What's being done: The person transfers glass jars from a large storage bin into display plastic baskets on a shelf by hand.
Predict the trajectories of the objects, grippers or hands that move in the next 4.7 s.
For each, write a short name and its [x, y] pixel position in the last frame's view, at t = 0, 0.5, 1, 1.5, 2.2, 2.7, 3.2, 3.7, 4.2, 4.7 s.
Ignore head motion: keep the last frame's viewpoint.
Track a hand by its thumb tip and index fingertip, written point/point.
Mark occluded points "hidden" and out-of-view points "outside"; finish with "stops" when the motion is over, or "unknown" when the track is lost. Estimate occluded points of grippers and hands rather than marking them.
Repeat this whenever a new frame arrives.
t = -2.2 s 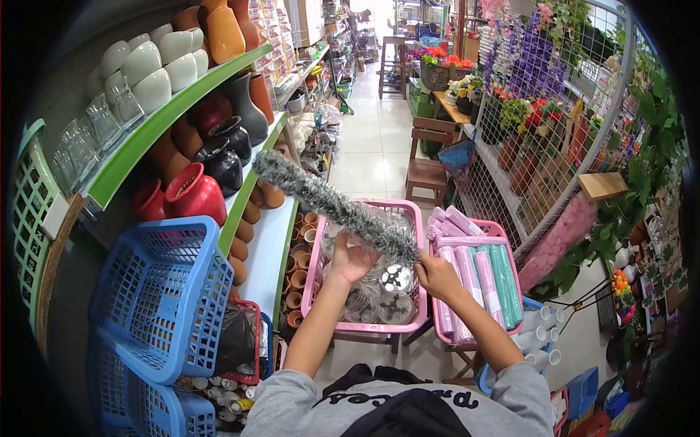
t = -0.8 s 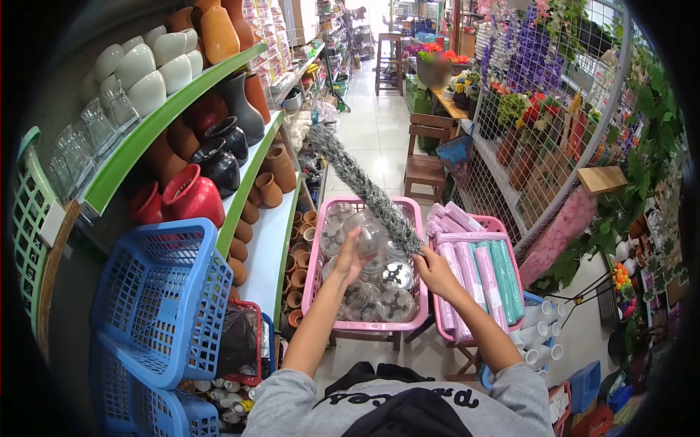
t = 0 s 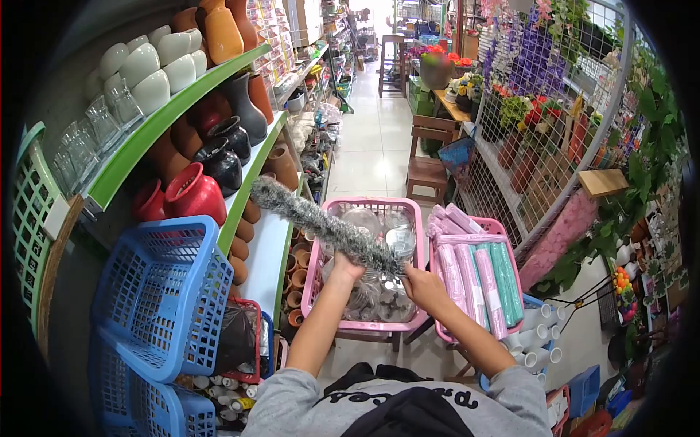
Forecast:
grey fluffy duster: [332, 229] [368, 190] [335, 224] [381, 207] [350, 216] [358, 218] stops
clear round glass jar: [359, 228] [360, 234] [358, 231] [343, 240] [360, 239] [376, 246] [362, 280] [314, 424] outside hidden
left hand: [337, 223]/[364, 222] [334, 224]/[363, 226] [335, 223]/[364, 221] [331, 234]/[341, 230] [376, 259]/[327, 211] [392, 271]/[343, 219] [383, 317]/[322, 264] outside unknown
right hand: [403, 277]/[406, 267] [415, 259]/[420, 250] [408, 271]/[413, 264] [407, 256]/[414, 253] [397, 271]/[404, 253] [376, 280]/[393, 220] [366, 317]/[371, 256] outside unknown

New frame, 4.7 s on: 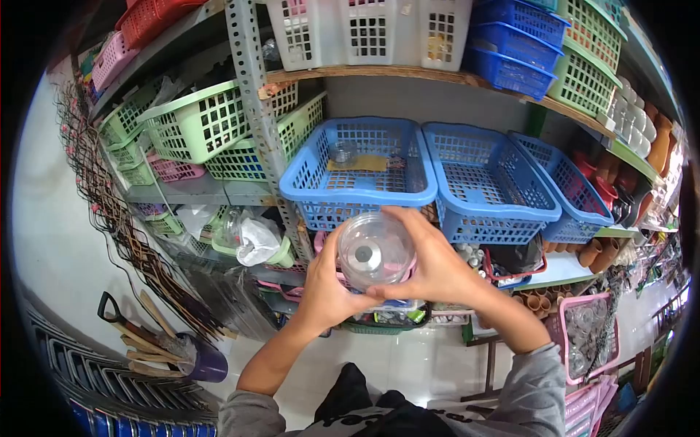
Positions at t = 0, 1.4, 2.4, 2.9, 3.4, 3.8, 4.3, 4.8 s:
clear round glass jar: [375, 251] [368, 157] [368, 157] [372, 158] [376, 158] [376, 158] [376, 158] hidden
left hand: [386, 292]/[352, 223] [345, 155]/[342, 153] [345, 164]/[341, 162] [351, 160]/[352, 139] [386, 237]/[395, 196] [418, 375]/[426, 355] [372, 379]/[368, 373] [426, 348]/[421, 348]
right hand: [379, 290]/[390, 205] [359, 164]/[379, 144] [366, 177]/[368, 150] [359, 168]/[365, 144] [409, 242]/[406, 207] [466, 389]/[473, 380] outside outside

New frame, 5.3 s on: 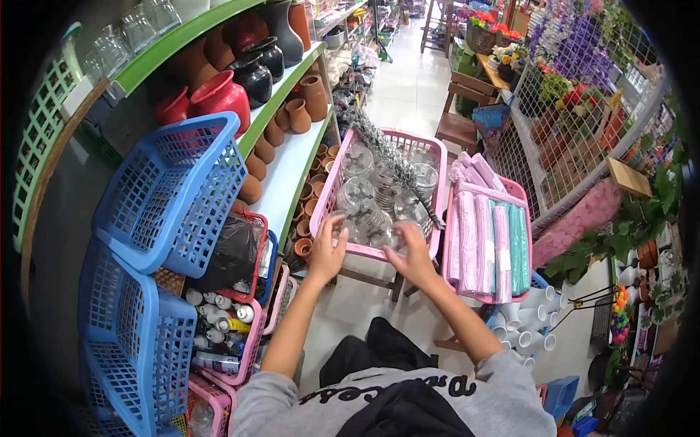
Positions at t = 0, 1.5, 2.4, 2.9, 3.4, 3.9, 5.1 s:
grey fluffy duster: [394, 163] [394, 163] [388, 150] [375, 158] [376, 161] [385, 152] [399, 116]
clear round glass jar: hidden [386, 176] [373, 168] [377, 164] [378, 167] [375, 165] [385, 183]
left hand: [345, 230]/[341, 218] [375, 184]/[373, 169] [358, 168]/[370, 164] [356, 150]/[364, 148] [355, 156]/[363, 156] [354, 155]/[367, 154] [383, 162]/[393, 167]
right hand: [386, 249]/[395, 226] [383, 199]/[410, 156] [416, 190]/[420, 189] [412, 225]/[421, 225] [416, 231]/[424, 228] [425, 221]/[434, 220] [391, 187]/[401, 185]

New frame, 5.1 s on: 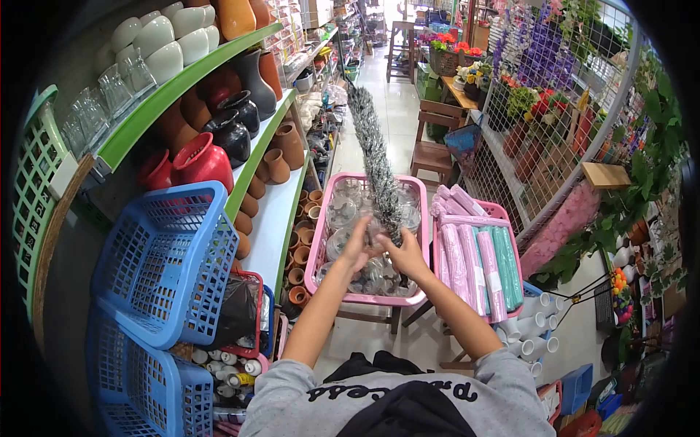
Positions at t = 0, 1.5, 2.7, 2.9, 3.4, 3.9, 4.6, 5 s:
grey fluffy duster: [377, 166] [372, 187] [360, 208] [392, 185] [376, 200] stops
clear round glass jar: [372, 235] [359, 220] [354, 217] [351, 219] [352, 225] [371, 233] [387, 227] [379, 261]
left hand: [367, 215]/[377, 217] [362, 223]/[359, 205] [331, 201]/[358, 194] [328, 207]/[353, 204] [331, 214]/[353, 212] [358, 212]/[359, 213] [369, 232]/[373, 228] [357, 266]/[364, 258]
right hand: [379, 239]/[387, 234] [427, 247]/[430, 244] [417, 267]/[422, 260] [422, 246]/[429, 243] [400, 247]/[408, 240] [371, 234]/[369, 227] [415, 230]/[408, 227] [393, 290]/[406, 228]

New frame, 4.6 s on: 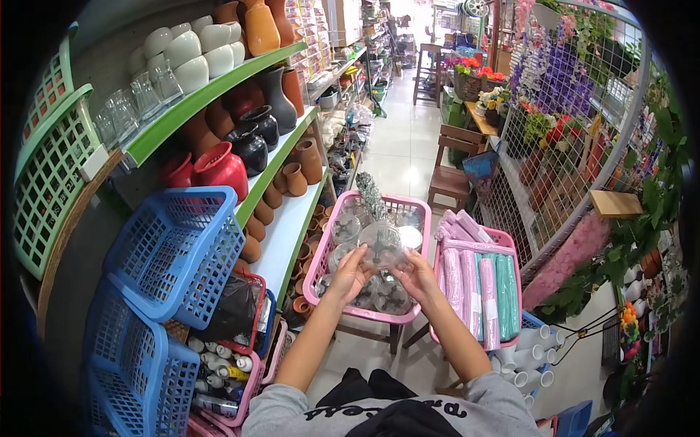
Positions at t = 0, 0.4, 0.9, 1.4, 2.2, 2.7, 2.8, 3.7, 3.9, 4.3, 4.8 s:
clear round glass jar: [381, 245] [363, 272] [318, 371] outside hidden hidden hidden hidden hidden outside outside
left hand: [362, 247]/[367, 244] [342, 276]/[351, 270] [296, 387]/[282, 352] outside unknown
right hand: [407, 250]/[401, 247] [373, 303]/[393, 246] [315, 410]/[312, 359] outside unknown

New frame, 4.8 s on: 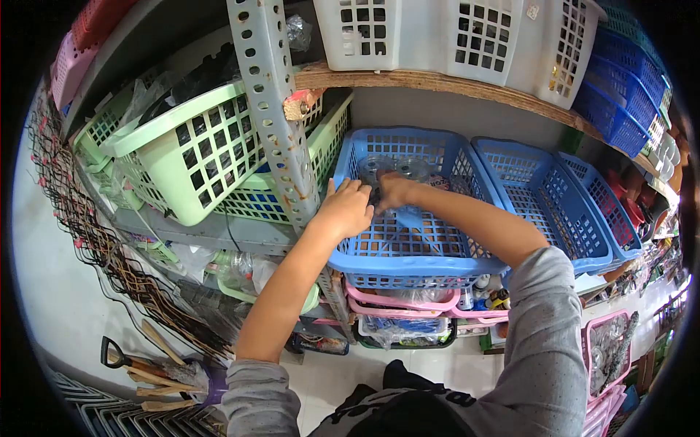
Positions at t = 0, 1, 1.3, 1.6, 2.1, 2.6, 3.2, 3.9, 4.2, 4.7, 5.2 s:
grey fluffy duster: [622, 344] [622, 344] [622, 344] [622, 344] [622, 344] [622, 344] [622, 344] [629, 343] [626, 345] [629, 348] [632, 329]
clear round glass jar: [377, 191] [383, 191] [393, 187] [393, 187] [393, 187] hidden hidden hidden hidden hidden hidden
left hand: [369, 209]/[364, 187] [370, 207]/[365, 188] [387, 206]/[381, 181] [455, 296]/[466, 263] [405, 401]/[405, 392] [411, 404]/[399, 403] [509, 375]/[500, 371] [613, 338]/[626, 316] [611, 339]/[625, 317] [627, 324]/[625, 325] [637, 317]/[639, 332]
right hand: [375, 219]/[383, 191] [398, 223]/[395, 193] [425, 237]/[426, 202] [480, 320]/[490, 296] outside outside [543, 417]/[543, 416] [611, 368]/[621, 365] [609, 371]/[618, 369] [615, 374]/[613, 375] [616, 374]/[620, 372]

